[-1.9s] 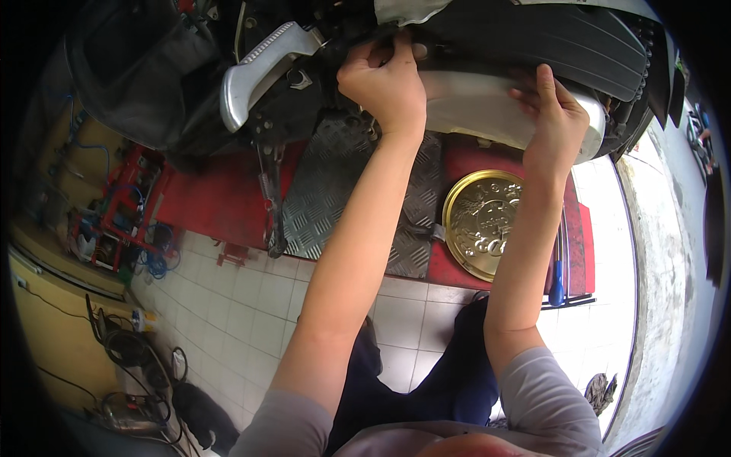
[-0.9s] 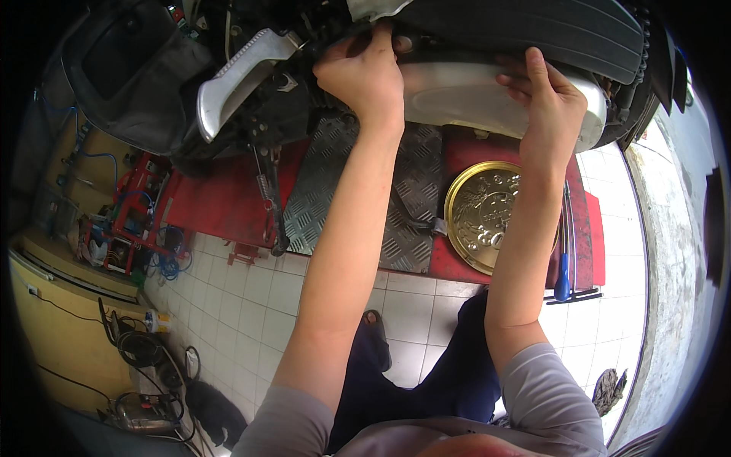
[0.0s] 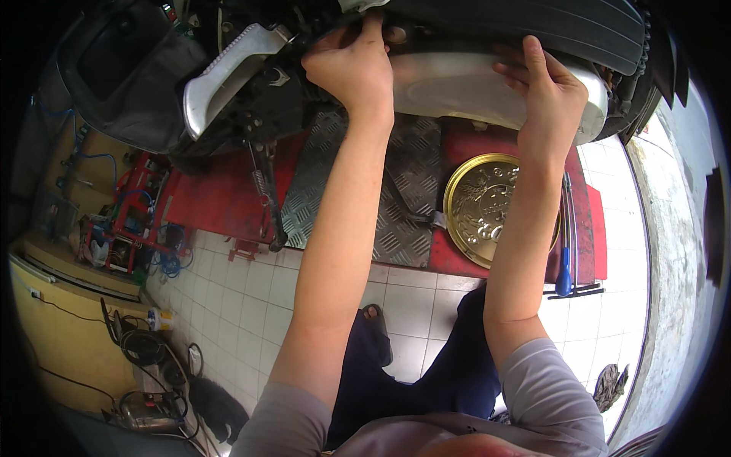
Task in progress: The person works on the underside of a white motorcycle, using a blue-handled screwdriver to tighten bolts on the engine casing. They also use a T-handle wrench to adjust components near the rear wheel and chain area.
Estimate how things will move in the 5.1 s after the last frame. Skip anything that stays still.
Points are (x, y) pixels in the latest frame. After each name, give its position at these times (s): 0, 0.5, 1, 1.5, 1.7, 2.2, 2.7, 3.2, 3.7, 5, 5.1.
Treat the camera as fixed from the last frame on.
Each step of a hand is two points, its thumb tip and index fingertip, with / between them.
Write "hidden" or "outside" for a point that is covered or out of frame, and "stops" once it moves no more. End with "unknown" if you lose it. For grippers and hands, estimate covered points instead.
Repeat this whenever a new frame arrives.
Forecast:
left hand: (376, 8)/(378, 19) (373, 13)/(372, 20) (372, 6)/(373, 14) (376, 8)/(377, 18) (372, 12)/(369, 26) (369, 8)/(359, 20) (369, 9)/(359, 21) (372, 10)/(357, 22) (365, 12)/(355, 17) (360, 6)/(337, 5) (358, 10)/(336, 9)

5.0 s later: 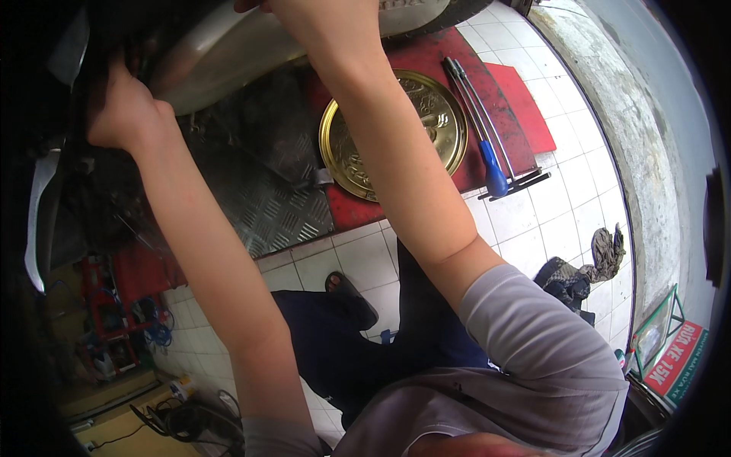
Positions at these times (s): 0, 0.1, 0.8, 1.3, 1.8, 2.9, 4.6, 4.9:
left hand: (121, 47)/(109, 59) (121, 52)/(110, 63) (137, 65)/(139, 65) (381, 192)/(383, 181) (414, 217)/(418, 205) (427, 220)/(429, 206) outside outside
right hand: outside outside outside outside (298, 40)/outside (574, 74)/(565, 64) (510, 107)/(504, 105) (504, 104)/(498, 101)

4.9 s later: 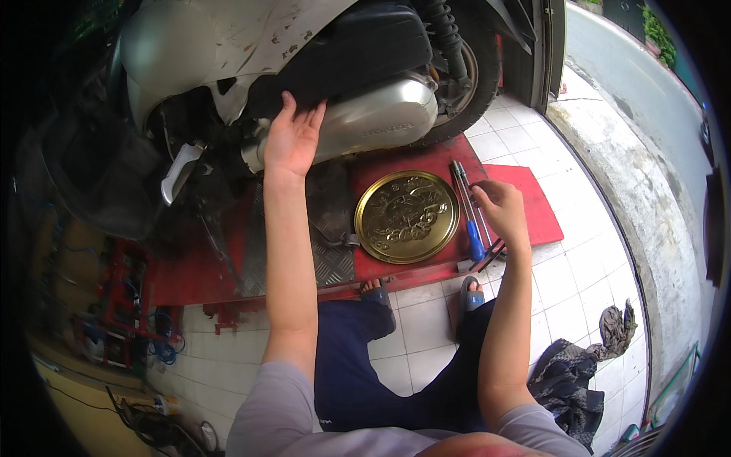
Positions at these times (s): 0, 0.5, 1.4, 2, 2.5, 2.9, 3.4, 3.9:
left hand: (285, 93)/(302, 87) (282, 89)/(300, 85) (293, 100)/(289, 108) (287, 93)/(271, 101) (282, 88)/(267, 103) (287, 84)/(270, 98) (283, 84)/(266, 97) (277, 89)/(256, 105)
right hand: (477, 188)/(477, 187) (478, 188)/(477, 187) (478, 122)/(487, 98) (436, 38)/(449, 10) (449, 23)/(456, 5) (454, 18)/outside (449, 17)/outside (454, 8)/outside

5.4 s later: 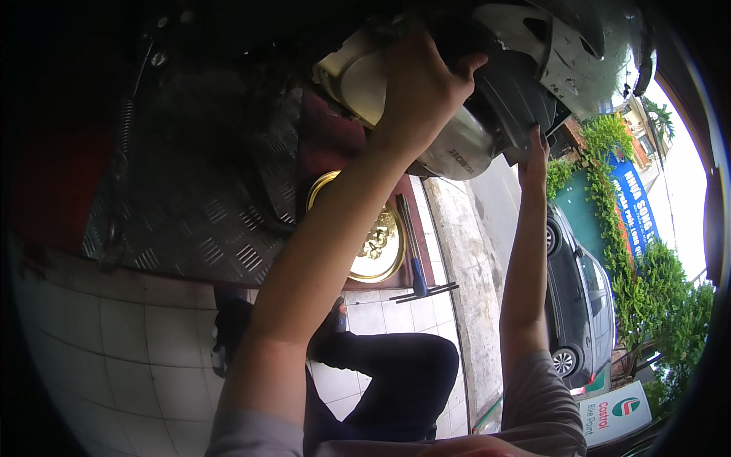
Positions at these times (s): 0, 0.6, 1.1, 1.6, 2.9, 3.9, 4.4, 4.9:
blue-handled screwdriver: (413, 254) (413, 254) (413, 254) (413, 254) (413, 254) (419, 250) (433, 247) (417, 259)
small metal screw: hidden hidden hidden hidden hidden (342, 215) (352, 197) (341, 188)
left hand: (478, 59)/(421, 18) (476, 72)/(420, 18) (434, 56)/(401, 28) (409, 174)/(401, 165) (319, 253)/(315, 246) (342, 208)/(343, 209) (348, 197)/(352, 197) (338, 185)/(338, 185)
right hand: (536, 123)/(527, 117) (491, 233)/(494, 227) (433, 269)/(427, 270) (438, 262)/(440, 259) (428, 273)/(430, 269) (421, 265)/(422, 258) (439, 268)/(439, 251) (449, 292)/(438, 271)

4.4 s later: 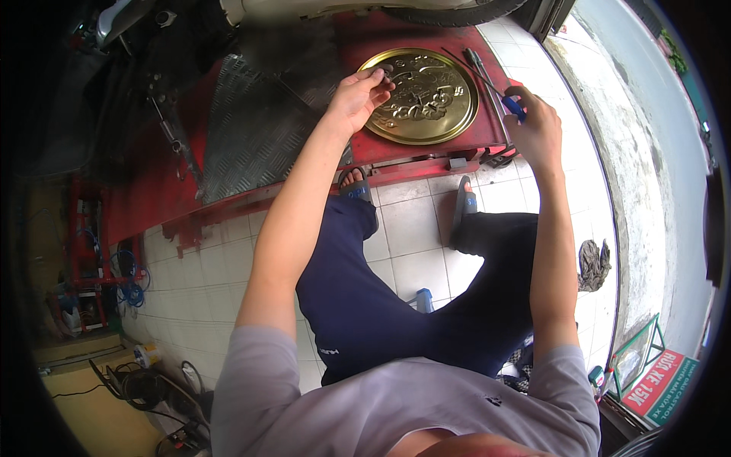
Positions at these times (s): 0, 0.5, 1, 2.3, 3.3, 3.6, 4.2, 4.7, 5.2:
blue-handled screwdriver: (497, 91) (472, 107) (467, 106) (406, 113) hidden hidden hidden hidden hidden
small metal screw: (387, 71) (372, 68) (378, 66) (332, 65) hidden hidden hidden hidden hidden
left hand: (381, 72)/(388, 71) (367, 67)/(370, 66) (370, 64)/(375, 63) (324, 63)/(326, 62) unknown
right hand: (516, 116)/(511, 96) (530, 145)/(511, 119) (526, 146)/(507, 119) (443, 170)/(444, 152) unknown

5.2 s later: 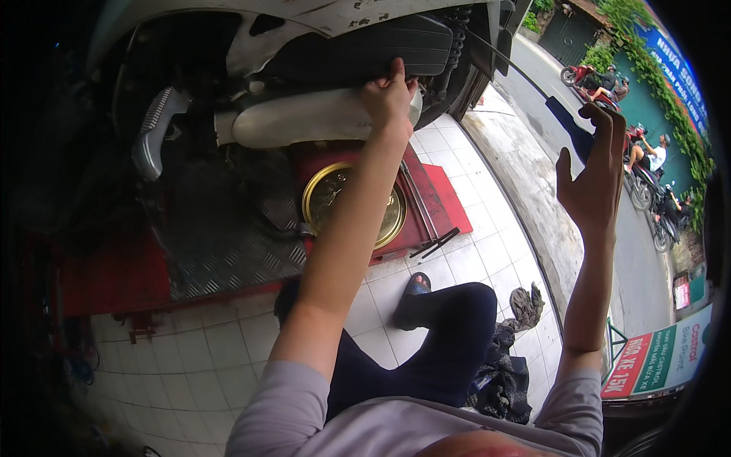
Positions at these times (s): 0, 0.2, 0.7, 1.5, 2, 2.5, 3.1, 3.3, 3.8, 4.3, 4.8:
blue-handled screwdriver: (533, 85) (538, 75) (537, 77) (526, 69) (528, 73) (531, 74) (528, 69) (527, 75) (523, 77) (524, 70) (525, 71)
left hand: (397, 59)/(401, 71) (395, 59)/(399, 76) (409, 65)/(421, 77) (551, 87)/(560, 96) (551, 93)/(557, 96) (563, 96)/(565, 96) (562, 86)/(569, 92) (559, 91)/(564, 97) (555, 97)/(558, 103) (555, 83)/(561, 90) (543, 89)/(550, 92)
right hand: (580, 134)/(585, 114) (583, 131)/(591, 115) (584, 125)/(592, 123) (573, 133)/(593, 114) (590, 137)/(594, 111) (588, 134)/(599, 118) (592, 138)/(606, 132) (579, 138)/(594, 127) (579, 139)/(592, 127) (583, 130)/(596, 125) (583, 120)/(589, 122)

